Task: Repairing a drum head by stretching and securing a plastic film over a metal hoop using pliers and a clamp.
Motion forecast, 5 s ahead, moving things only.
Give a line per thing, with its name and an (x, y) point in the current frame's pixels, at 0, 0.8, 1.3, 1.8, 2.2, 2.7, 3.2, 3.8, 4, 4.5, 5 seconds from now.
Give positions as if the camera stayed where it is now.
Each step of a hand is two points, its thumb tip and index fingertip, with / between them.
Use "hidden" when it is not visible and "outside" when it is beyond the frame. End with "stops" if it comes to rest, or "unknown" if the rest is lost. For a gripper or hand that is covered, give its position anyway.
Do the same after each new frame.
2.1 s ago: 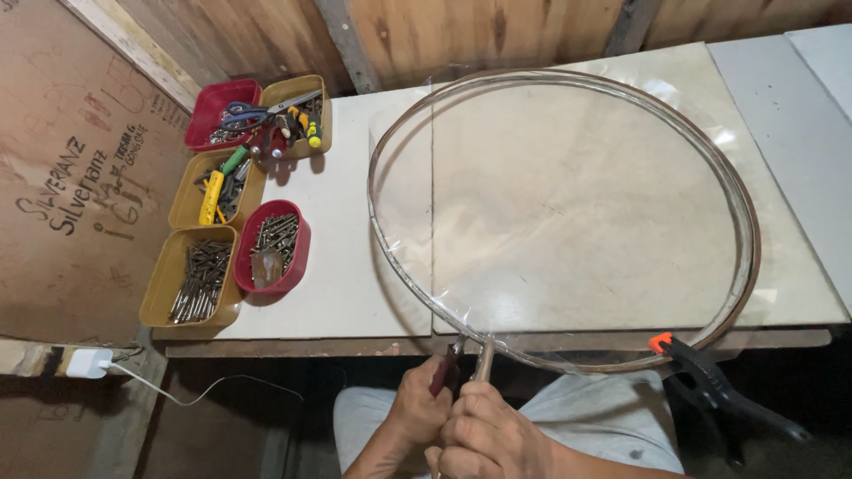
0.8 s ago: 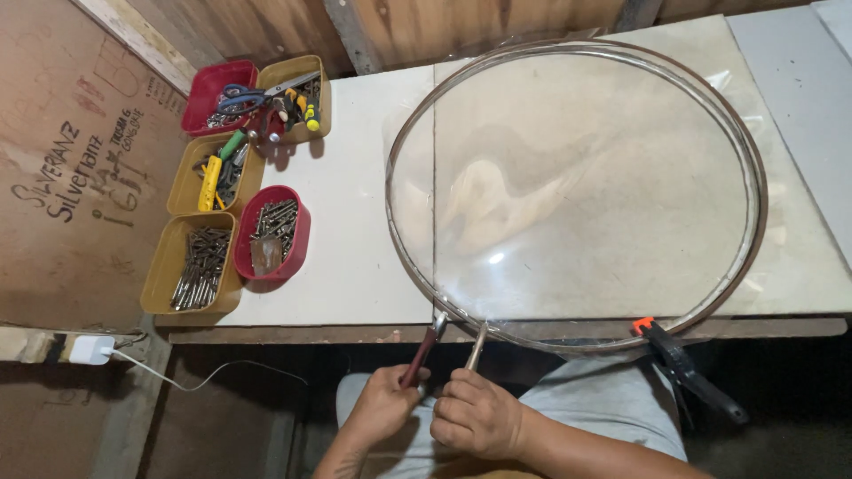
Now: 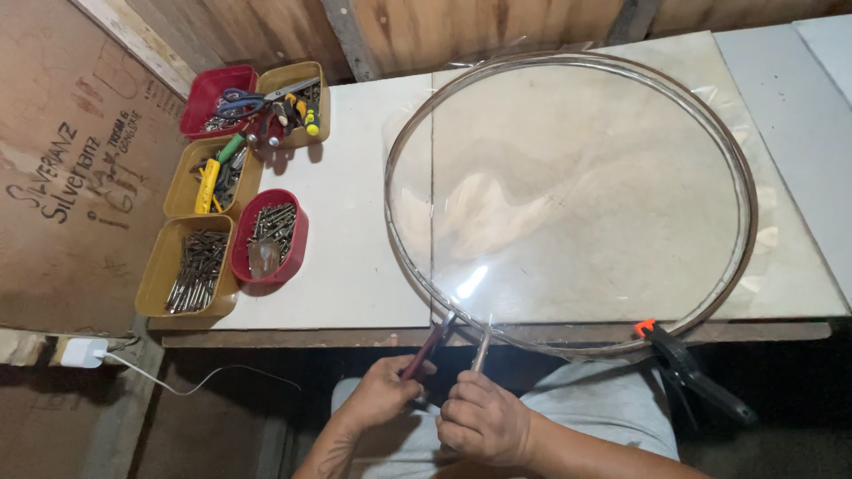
red-handled pliers: (427, 347) (425, 346) (434, 350) (436, 352) (440, 352) (450, 354) (450, 354) (433, 343) (434, 344) (428, 342) (422, 335)
left hand: (417, 389)/(433, 374) (415, 378)/(400, 384) (425, 391)/(426, 398) (427, 391)/(418, 399) (429, 387)/(422, 396) (444, 399)/(438, 405) (438, 396)/(431, 395) (424, 381)/(422, 384) (424, 381)/(418, 384) (423, 381)/(412, 379) (424, 369)/(416, 374)

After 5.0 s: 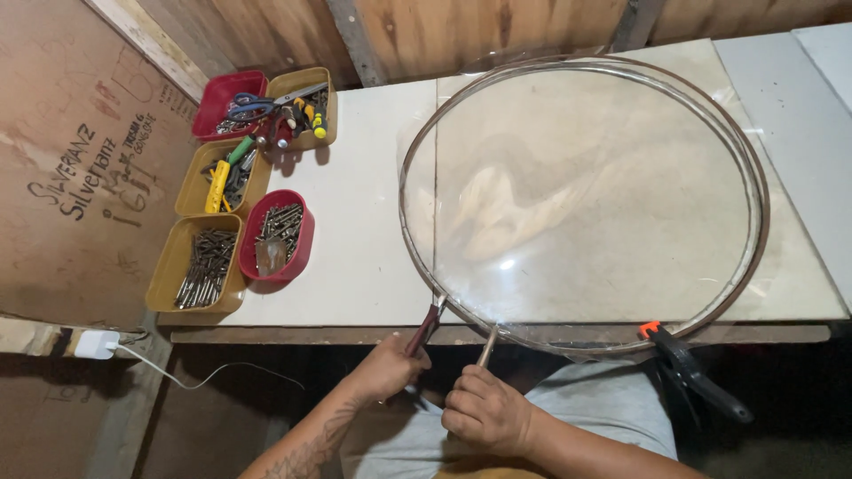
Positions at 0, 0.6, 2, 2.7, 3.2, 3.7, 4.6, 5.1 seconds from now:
metal drum hoop with clear plastic film: (584, 206) (580, 207) (570, 198) (595, 218) (560, 203) (562, 205) (571, 204) (572, 198)
red-handled pliers: (423, 331) (442, 348) (376, 272) stops
silver locking pliers: (483, 361) (484, 360) (466, 335) (465, 354) (408, 294) (389, 288) (392, 287) (390, 293)
left hand: (425, 366)/(417, 370) (428, 392)/(439, 392) (401, 291)/(396, 290) (448, 338)/(463, 357) (411, 316)/(431, 290) (368, 296)/(402, 284) (369, 294)/(407, 281) (368, 305)/(401, 290)
right hand: (450, 412)/(450, 416) (447, 422)/(448, 416) (430, 386)/(420, 370) (445, 436)/(448, 416) (532, 334)/(534, 332) (535, 333)/(530, 342) (557, 341)/(568, 350) (540, 324)/(540, 320)

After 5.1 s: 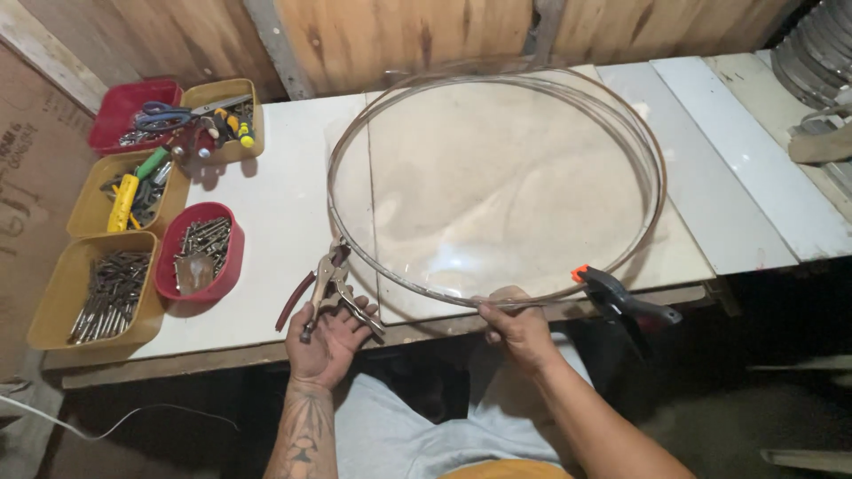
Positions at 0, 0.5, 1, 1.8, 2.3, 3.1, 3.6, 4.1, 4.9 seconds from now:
metal drum hoop with clear plastic film: (497, 189) (475, 185) (481, 184) (480, 179) (481, 177) (476, 178) (482, 174) stops
silver locking pliers: (333, 293) (333, 308) (413, 355) (437, 349) (438, 348) (435, 345) (431, 346) (436, 347) (426, 347)
left hand: (311, 306)/(344, 289) (339, 338)/(346, 327) (418, 418)/(417, 341) (437, 406)/(437, 333) (435, 407)/(442, 377) (435, 398)/(439, 384) (426, 399)/(440, 364) (439, 399)/(442, 382) (428, 396)/(433, 379)
right hand: (479, 306)/(479, 303) (448, 301)/(463, 305) (452, 291)/(466, 299) (450, 292)/(466, 306) (450, 289)/(457, 303) (450, 295)/(459, 305) (453, 292)/(462, 312) (453, 292)/(464, 313) (454, 293)/(456, 320)

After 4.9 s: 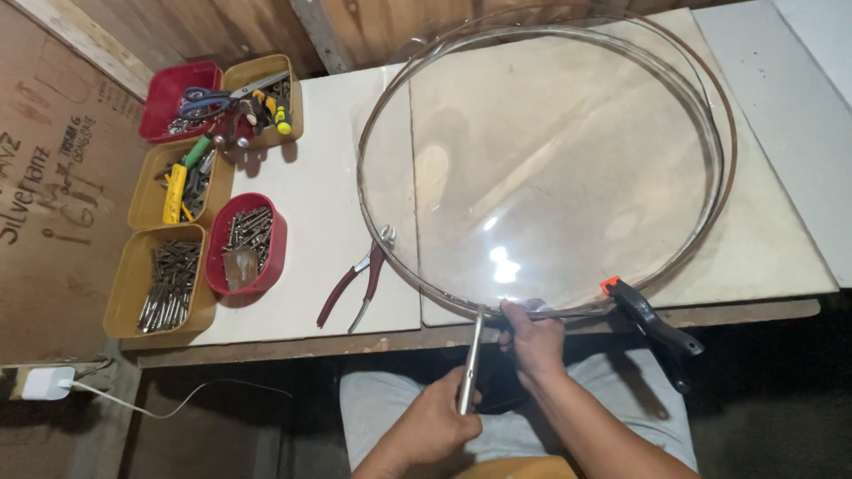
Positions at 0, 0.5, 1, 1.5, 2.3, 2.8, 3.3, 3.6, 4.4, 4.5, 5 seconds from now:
left hand: (472, 420)/(478, 397) (467, 423)/(480, 378) (470, 424)/(479, 383) (476, 418)/(483, 358) (480, 410)/(491, 369) (474, 415)/(484, 366) (477, 417)/(484, 396) (478, 408)/(475, 399) (473, 385)/(472, 398) (466, 386)/(464, 395) (482, 379)/(470, 400)
right hand: (503, 299)/(505, 330) (503, 299)/(506, 329) (503, 299)/(511, 321) (503, 301)/(506, 324) (501, 299)/(511, 320) (502, 299)/(503, 318) (502, 301)/(509, 316) (503, 299)/(510, 314) (467, 431)/(433, 423) (453, 434)/(426, 423) (449, 449)/(426, 450)

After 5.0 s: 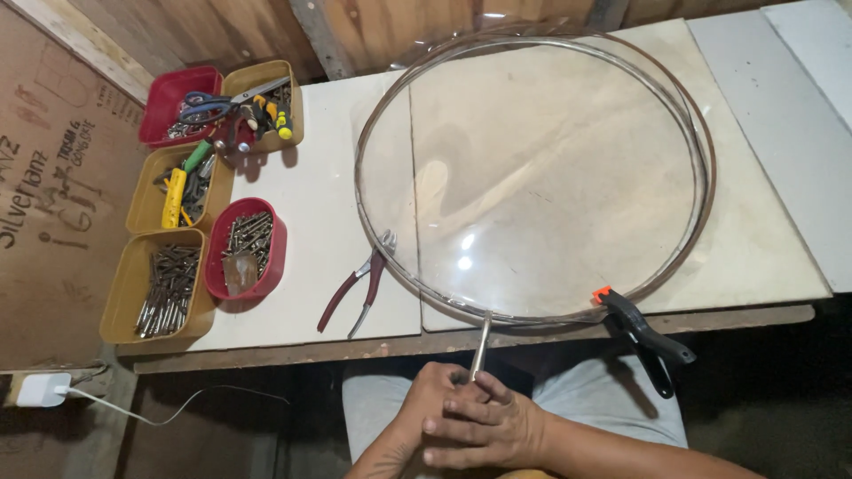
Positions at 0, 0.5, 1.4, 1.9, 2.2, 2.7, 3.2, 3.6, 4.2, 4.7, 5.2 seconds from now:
metal drum hoop with clear plastic film: (535, 180) (538, 179) (531, 182) (538, 193) stops
red-handled pliers: (365, 275) (372, 271) (414, 357) (435, 359) (427, 358) (424, 355) (430, 360) (432, 363) (444, 367) (452, 369) (453, 370)
silver locking pliers: (477, 362) (490, 362) (482, 363) (493, 384) (483, 386) (476, 382) stops
left hand: (482, 383)/(470, 404) (389, 304)/(341, 267) (426, 409)/(442, 382) (434, 395)/(455, 355) (424, 387)/(438, 365) (424, 378)/(418, 379) (426, 396)/(452, 359) (426, 395)/(446, 385) (439, 397)/(463, 382) (463, 391)/(472, 382) (461, 393)/(470, 385)
right hand: (450, 453)/(427, 455) (454, 434)/(462, 438) (438, 459)/(453, 452) (454, 463)/(457, 460) (440, 458)/(450, 459) (434, 447)/(447, 457) (432, 473)/(442, 456) (431, 469)/(439, 455) (426, 471)/(442, 459) (426, 467)/(446, 464) (438, 463)/(448, 472)

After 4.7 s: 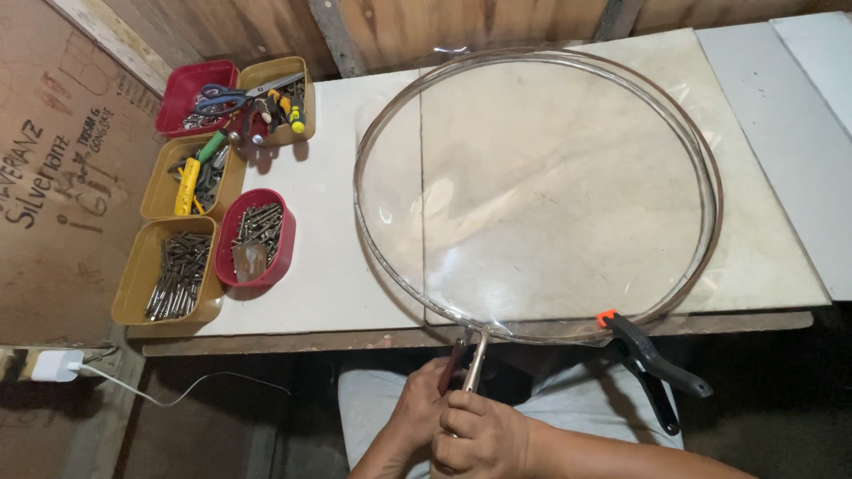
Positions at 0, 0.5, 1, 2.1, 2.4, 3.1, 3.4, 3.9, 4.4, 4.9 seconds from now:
metal drum hoop with clear plastic film: (539, 196) (541, 195) (542, 195) (537, 184) (535, 184) (549, 180) (563, 175) (616, 145) (617, 135) (628, 124)
red-handled pliers: (454, 362) (455, 363) (429, 348) (364, 309) stops
silver locking pliers: (473, 375) (475, 375) (487, 375) (470, 360) (472, 353) (441, 388) (384, 323) (425, 322) (436, 332) (434, 335)
left hand: (463, 386)/(472, 377) (461, 388)/(470, 381) (425, 382)/(449, 364) (434, 333)/(434, 365) (483, 356)/(478, 372) (444, 409)/(446, 397) (390, 342)/(405, 311) (430, 340)/(441, 312) (447, 352)/(447, 319) (443, 361)/(444, 314)
right hand: (425, 455)/(445, 453) (437, 451)/(447, 460) (449, 458)/(451, 444) (432, 445)/(413, 439) (463, 463)/(437, 444) (564, 311)/(570, 283) (583, 312)/(589, 281) (624, 329)/(624, 288) (630, 332)/(629, 289) (630, 352)/(631, 310)

